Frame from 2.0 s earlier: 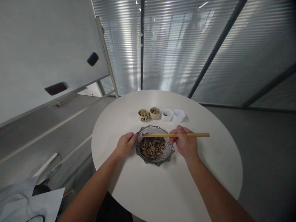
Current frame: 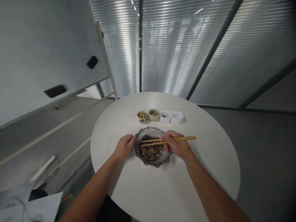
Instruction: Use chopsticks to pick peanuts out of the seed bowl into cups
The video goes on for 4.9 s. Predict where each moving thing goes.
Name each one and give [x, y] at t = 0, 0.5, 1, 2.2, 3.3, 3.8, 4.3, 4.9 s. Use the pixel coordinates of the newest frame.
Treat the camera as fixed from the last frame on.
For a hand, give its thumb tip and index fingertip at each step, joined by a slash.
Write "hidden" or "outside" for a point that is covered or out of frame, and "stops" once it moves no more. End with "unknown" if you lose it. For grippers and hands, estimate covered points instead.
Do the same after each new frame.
pair of wooden chopsticks: [168, 141] [169, 140] [174, 135] [191, 128] [175, 140] [198, 128] [192, 126] [177, 139]
right hand: [164, 135]/[163, 141] [164, 132]/[162, 140] [177, 125]/[171, 133] [196, 120]/[187, 126] [173, 130]/[169, 139] [206, 120]/[197, 126] [196, 118]/[188, 122] [175, 130]/[171, 139]

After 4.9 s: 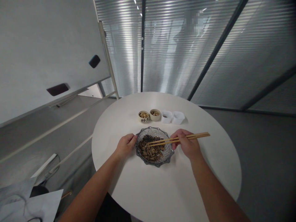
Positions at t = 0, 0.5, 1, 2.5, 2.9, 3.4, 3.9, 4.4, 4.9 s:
pair of wooden chopsticks: [179, 139] [177, 139] [178, 137] [179, 139] [178, 138] [178, 139] [180, 136] [191, 133] [195, 126]
right hand: [177, 130]/[173, 139] [174, 129]/[172, 139] [180, 126]/[175, 136] [178, 128]/[174, 137] [178, 128]/[173, 138] [176, 130]/[172, 139] [187, 124]/[180, 134] [195, 122]/[187, 131] [200, 118]/[192, 123]

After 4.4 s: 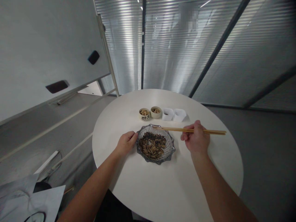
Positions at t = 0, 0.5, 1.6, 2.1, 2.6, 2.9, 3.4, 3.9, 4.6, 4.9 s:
pair of wooden chopsticks: [193, 131] [197, 124] [176, 138] [174, 140] [175, 139] [178, 136] [205, 126] [199, 124] [175, 138] [173, 139]
right hand: [198, 119]/[189, 129] [204, 116]/[194, 121] [171, 132]/[170, 139] [169, 133]/[168, 140] [171, 130]/[170, 139] [178, 126]/[176, 135] [212, 117]/[203, 123] [204, 116]/[195, 121] [171, 132]/[171, 139] [168, 133]/[167, 139]

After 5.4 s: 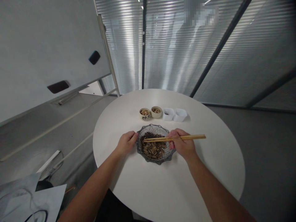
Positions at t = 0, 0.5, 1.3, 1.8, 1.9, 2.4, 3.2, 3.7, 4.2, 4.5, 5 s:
pair of wooden chopsticks: [175, 139] [181, 133] [196, 123] [194, 124] [195, 127] [176, 139] [173, 141] [175, 139] [175, 140] [177, 140] [178, 140]
right hand: [172, 130]/[170, 138] [187, 123]/[181, 131] [204, 116]/[195, 121] [193, 118]/[192, 121] [189, 121]/[188, 123] [170, 135]/[168, 139] [167, 136]/[164, 141] [173, 131]/[167, 139] [170, 133]/[167, 140] [173, 132]/[168, 140] [176, 131]/[170, 139]

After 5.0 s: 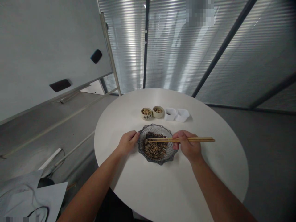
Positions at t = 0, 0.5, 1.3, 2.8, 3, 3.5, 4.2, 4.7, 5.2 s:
pair of wooden chopsticks: [181, 140] [179, 141] [185, 138] [179, 137] [175, 138] [177, 137] [202, 124] [200, 126] [177, 140]
right hand: [179, 132]/[173, 139] [174, 134]/[170, 141] [187, 127]/[180, 136] [176, 131]/[171, 137] [171, 133]/[168, 138] [175, 128]/[172, 136] [209, 116]/[199, 121] [201, 119]/[195, 123] [174, 134]/[171, 139]

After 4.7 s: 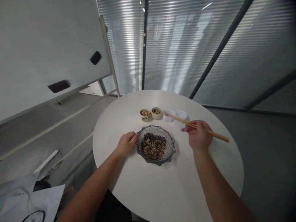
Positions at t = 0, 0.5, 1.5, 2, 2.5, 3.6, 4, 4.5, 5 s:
pair of wooden chopsticks: [197, 127] [175, 140] [185, 133] [197, 125] [199, 127] [176, 142] [179, 140] [202, 128] [194, 125]
right hand: [197, 120]/[191, 124] [171, 135]/[169, 140] [191, 124]/[183, 132] [206, 117]/[195, 122] [209, 119]/[195, 124] [173, 135]/[170, 143] [180, 131]/[175, 140] [213, 121]/[200, 126] [199, 118]/[191, 122]

